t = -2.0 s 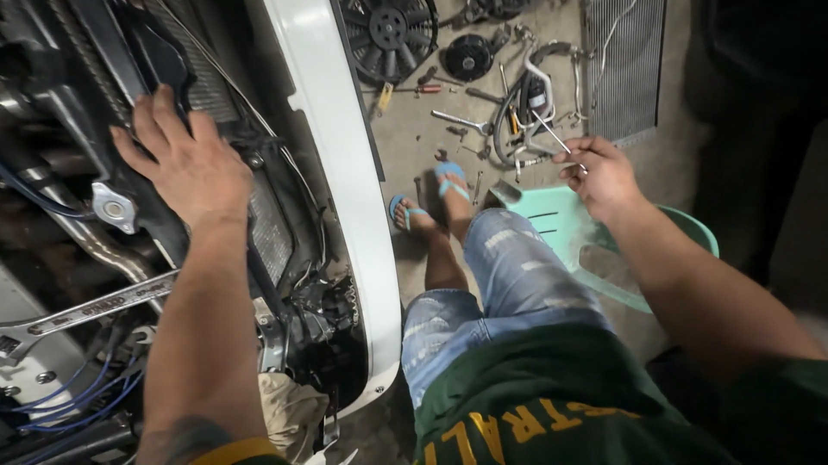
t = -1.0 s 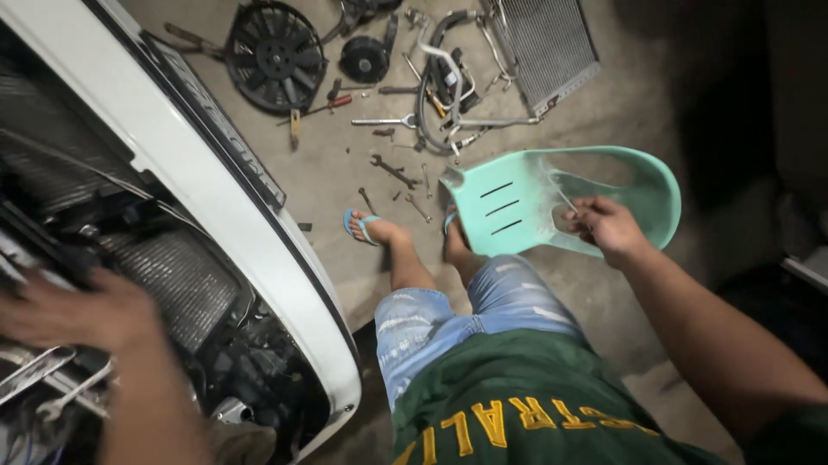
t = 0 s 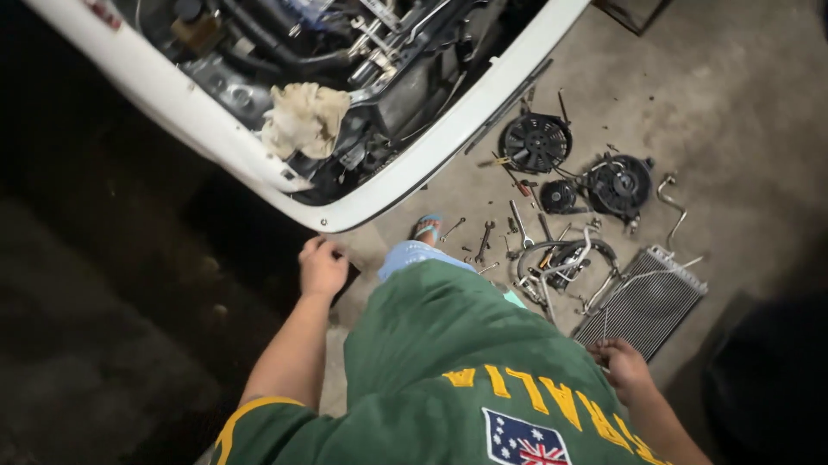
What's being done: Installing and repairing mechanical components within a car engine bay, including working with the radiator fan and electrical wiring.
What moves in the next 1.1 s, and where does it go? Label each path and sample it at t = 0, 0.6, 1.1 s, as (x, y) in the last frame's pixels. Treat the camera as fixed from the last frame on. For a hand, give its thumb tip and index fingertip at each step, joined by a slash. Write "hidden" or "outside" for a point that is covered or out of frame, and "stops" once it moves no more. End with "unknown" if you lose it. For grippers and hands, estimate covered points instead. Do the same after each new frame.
crumpled beige rag: (305, 119) (305, 119) (321, 113)
left hand: (343, 258)/(341, 250) (316, 214)/(315, 205) (310, 132)/(283, 78)
right hand: (604, 349)/(599, 346) (584, 341)/(578, 338) (534, 311)/(532, 308)

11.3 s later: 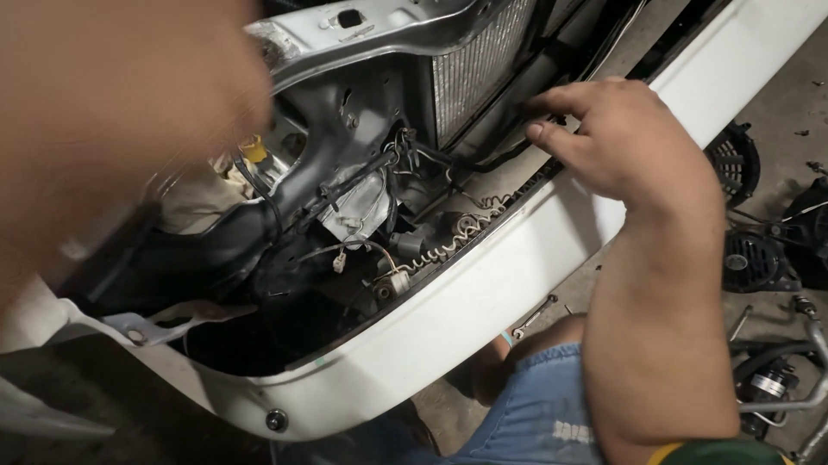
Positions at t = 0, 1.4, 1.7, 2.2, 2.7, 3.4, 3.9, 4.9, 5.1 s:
black wiring harness: (395, 152) (376, 159) (355, 152) (336, 162) (337, 161) (353, 157) stops
gray electrical relay: (409, 242) (409, 242) (409, 242) (409, 242) (473, 197) (488, 185) (495, 185) (458, 212) (471, 214)
left hand: (186, 41)/(198, 42) (357, 199)/(347, 167) (342, 182)/(337, 162) (335, 173)/(327, 156) (330, 172)/(326, 144) (339, 176)/(338, 157) (337, 175)/(337, 159) (339, 176)/(340, 159) (342, 180)/(341, 156)
right hand: (533, 133)/(538, 100) (472, 151)/(455, 135) (452, 119)/(437, 118) (424, 217)/(433, 188) (469, 214)/(445, 189) (503, 217)/(470, 169) (521, 205)/(482, 168) (495, 219)/(477, 172) (502, 222)/(474, 173)

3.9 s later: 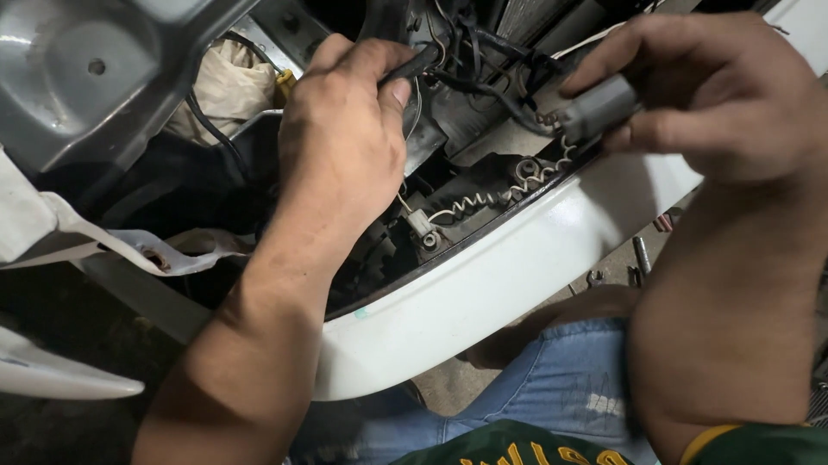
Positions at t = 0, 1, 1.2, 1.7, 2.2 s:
black wiring harness: (433, 57) (436, 56) (437, 57) (439, 49) (454, 68)
gray electrical relay: (598, 107) (515, 151) (534, 152) (513, 161) (485, 172)
left hand: (402, 80)/(401, 61) (407, 81)/(409, 59) (409, 87)/(409, 56) (418, 84)/(404, 59) (450, 102)/(410, 81)
right hand: (627, 133)/(587, 85) (558, 161)/(542, 106) (569, 164)/(540, 106) (505, 170)/(502, 124) (518, 98)/(516, 68)

